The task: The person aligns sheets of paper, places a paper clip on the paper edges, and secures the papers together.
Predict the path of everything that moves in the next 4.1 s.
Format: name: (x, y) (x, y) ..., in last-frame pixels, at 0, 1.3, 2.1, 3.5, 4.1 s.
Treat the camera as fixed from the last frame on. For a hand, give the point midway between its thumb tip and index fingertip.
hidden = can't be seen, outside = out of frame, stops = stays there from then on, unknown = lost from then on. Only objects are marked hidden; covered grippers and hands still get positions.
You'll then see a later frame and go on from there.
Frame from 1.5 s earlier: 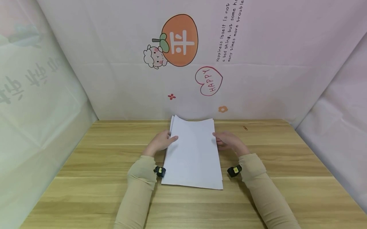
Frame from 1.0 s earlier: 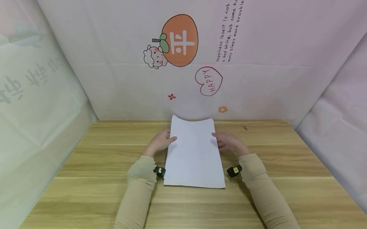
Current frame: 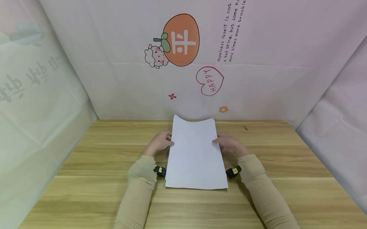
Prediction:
stack of white paper sheets: (196, 153) (194, 149) (194, 144) (194, 134) (193, 131)
left hand: (177, 139) (174, 137) (173, 133) (174, 124) (173, 121)
right hand: (215, 139) (217, 138) (217, 133) (220, 124) (221, 121)

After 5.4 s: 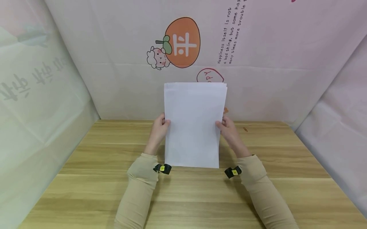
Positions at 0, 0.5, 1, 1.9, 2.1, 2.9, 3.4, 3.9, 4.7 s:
stack of white paper sheets: (193, 126) (194, 123) (194, 119) stops
left hand: (173, 119) (173, 116) (173, 113) (174, 112) (174, 112) (174, 111) (174, 111) stops
right hand: (220, 117) (221, 115) (223, 111) stops

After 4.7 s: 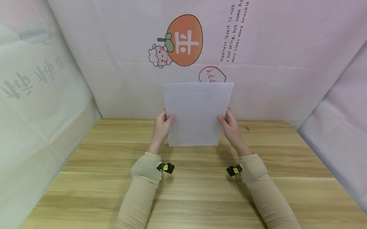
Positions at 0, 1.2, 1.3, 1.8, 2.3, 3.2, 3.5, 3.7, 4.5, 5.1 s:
left hand: (177, 112) (178, 112) (177, 112) (177, 112) (176, 112) (176, 122) (175, 124) stops
right hand: (223, 109) (221, 112) (221, 112) (221, 111) (219, 112) (217, 122) (216, 124) (216, 127) stops

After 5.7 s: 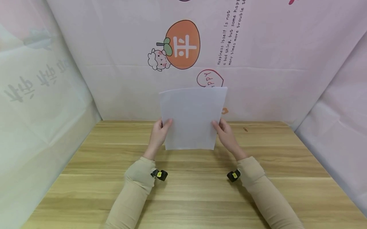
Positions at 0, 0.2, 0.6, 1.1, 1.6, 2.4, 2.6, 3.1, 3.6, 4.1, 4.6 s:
left hand: (176, 118) (174, 115) (173, 113) (174, 113) (170, 117) (168, 112) (170, 111) (170, 109) (169, 110) (172, 110) (168, 111)
right hand: (217, 119) (218, 118) (220, 113) (221, 112) (222, 111) (223, 104) stops

